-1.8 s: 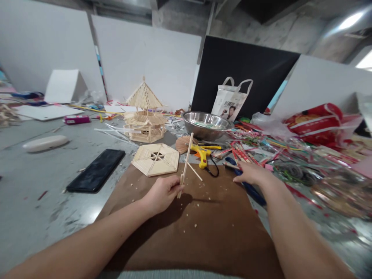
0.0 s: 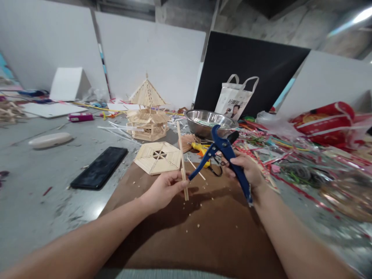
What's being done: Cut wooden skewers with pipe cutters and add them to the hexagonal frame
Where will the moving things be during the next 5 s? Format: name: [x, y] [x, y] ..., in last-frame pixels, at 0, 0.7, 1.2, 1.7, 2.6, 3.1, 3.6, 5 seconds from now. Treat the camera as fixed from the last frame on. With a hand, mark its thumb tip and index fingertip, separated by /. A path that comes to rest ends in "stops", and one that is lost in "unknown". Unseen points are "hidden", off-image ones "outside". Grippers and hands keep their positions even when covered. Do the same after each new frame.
blue pipe cutter: [227, 155] [222, 158] [207, 162] [200, 170] [191, 175] [191, 175] [191, 175] [194, 173]
long wooden stick: [183, 160] [186, 160] [184, 158] [186, 154] [193, 156] [192, 155] [195, 156] [197, 154]
short wooden stick: [184, 183] [184, 184] [179, 179] [178, 173] hidden hidden hidden hidden
left hand: [190, 182]/[189, 185] [189, 185]/[190, 190] [181, 180]/[181, 186] [177, 178]/[176, 184] [176, 176]/[176, 176] [176, 176]/[176, 176] [176, 177]/[175, 180] [178, 175]/[178, 181]
right hand: [232, 160]/[229, 160] [211, 170]/[205, 163] [208, 174]/[204, 159] [205, 183]/[200, 163] [199, 187]/[197, 169] [198, 188]/[197, 170] [200, 187]/[198, 175] [200, 187]/[201, 180]

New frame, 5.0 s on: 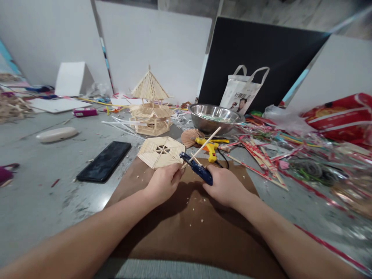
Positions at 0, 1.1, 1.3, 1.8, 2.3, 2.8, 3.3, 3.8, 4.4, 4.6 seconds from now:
long wooden stick: [201, 149] [208, 147] [206, 149] [212, 148] [208, 150] [208, 151] [209, 151] [206, 151] [208, 151] [209, 151]
left hand: [182, 170]/[182, 175] [183, 166]/[180, 175] [184, 165]/[180, 175] [179, 162]/[182, 165] [184, 168]/[185, 166] [186, 168]/[183, 178] [188, 169]/[189, 179] [182, 169]/[182, 177] [188, 169]/[190, 177] [189, 169]/[192, 178]
right hand: [204, 182]/[206, 175] [205, 180]/[199, 165] [203, 182]/[198, 164] [204, 180]/[199, 160] [203, 181]/[198, 163] stops

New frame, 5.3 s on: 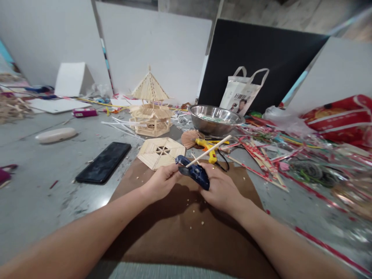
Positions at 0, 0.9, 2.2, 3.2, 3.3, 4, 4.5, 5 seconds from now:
left hand: [184, 172]/[184, 180] [187, 171]/[185, 181] [185, 174]/[188, 179] [190, 174]/[191, 180] [190, 173]/[190, 181] [186, 177]/[190, 187] [186, 176]/[189, 186] [188, 172]/[188, 181]
right hand: [203, 186]/[197, 167] [203, 188]/[202, 186] [206, 189]/[196, 167] [209, 188]/[197, 165] [209, 188]/[197, 165] [209, 190]/[197, 170] [210, 191]/[200, 178] [207, 188]/[202, 177]

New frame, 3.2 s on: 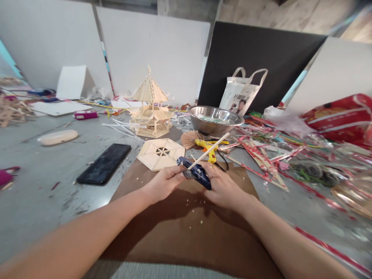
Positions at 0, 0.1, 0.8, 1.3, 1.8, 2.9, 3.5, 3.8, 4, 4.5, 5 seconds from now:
left hand: [188, 174]/[190, 181] [188, 173]/[189, 181] [185, 177]/[189, 187] [185, 176]/[187, 186] [187, 172]/[187, 181] [187, 171]/[186, 176] [188, 172]/[189, 179] [188, 174]/[189, 182] [187, 175]/[188, 184] [185, 177]/[186, 187] [186, 173]/[185, 183]
right hand: [208, 188]/[196, 166] [208, 188]/[196, 166] [208, 190]/[196, 170] [209, 191]/[199, 178] [206, 188]/[201, 178] [204, 188]/[200, 172] [207, 187]/[198, 169] [207, 188]/[197, 167] [206, 188]/[196, 167] [208, 191]/[198, 175] [206, 190]/[200, 180]

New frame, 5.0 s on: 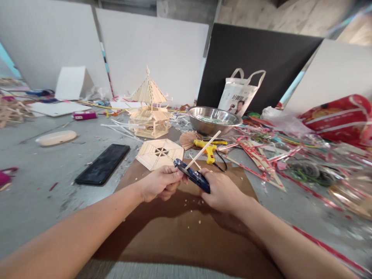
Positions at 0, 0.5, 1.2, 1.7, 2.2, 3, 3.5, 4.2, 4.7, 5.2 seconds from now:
blue pipe cutter: [195, 177] [194, 175] [194, 178] [198, 165] [226, 154] [236, 164] [235, 167] stops
long wooden stick: [201, 153] [198, 152] hidden hidden [222, 178] [222, 178] [222, 178] [213, 176] [208, 172] [200, 168]
short wooden stick: hidden hidden hidden [162, 184] [163, 187] [163, 192] [164, 202] [168, 188] [171, 180] [177, 168]
short wooden stick piece: hidden hidden [173, 165] [171, 165] [173, 171] [176, 180] [181, 187] [172, 184] [174, 178] [179, 168]
left hand: [184, 173]/[183, 182] [185, 170]/[184, 179] [177, 166]/[180, 172] [177, 163]/[179, 168] [184, 173]/[185, 174] [183, 175]/[184, 164] [189, 188]/[192, 166] [182, 169]/[184, 164] [183, 171]/[184, 168] [185, 171]/[188, 173]
right hand: [204, 190]/[199, 179] [203, 188]/[201, 182] [200, 188]/[202, 181] [199, 176]/[206, 162] [221, 157]/[234, 150] [225, 156]/[233, 149] [192, 181]/[182, 171] [214, 172]/[215, 172] [212, 169]/[209, 169] [205, 168]/[202, 166]

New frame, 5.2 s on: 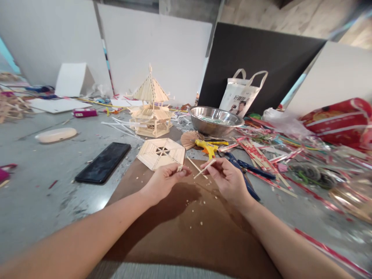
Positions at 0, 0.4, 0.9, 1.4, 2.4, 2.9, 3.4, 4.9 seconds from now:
long wooden stick: [204, 169] [198, 174] [193, 176] [192, 178] [195, 180] [195, 180] [195, 181] [178, 163]
short wooden stick: [179, 168] [178, 171] [186, 179] [187, 180] [189, 179] [188, 180] [185, 181] [179, 173]
short wooden stick piece: [181, 168] [181, 171] [188, 179] [189, 179] [191, 178] [191, 182] [190, 187] [184, 193]
left hand: [187, 172]/[191, 173] [187, 176]/[191, 179] [194, 186]/[196, 190] [197, 189]/[202, 188] [195, 182]/[195, 192] [195, 187]/[197, 190] [193, 189]/[199, 188] [182, 170]/[183, 173]
right hand: [208, 169]/[205, 167] [198, 176]/[195, 177] [194, 180]/[190, 178] [193, 181]/[189, 177] [196, 178]/[192, 178] [195, 178]/[191, 179] [194, 180]/[191, 182] [230, 168]/[238, 167]

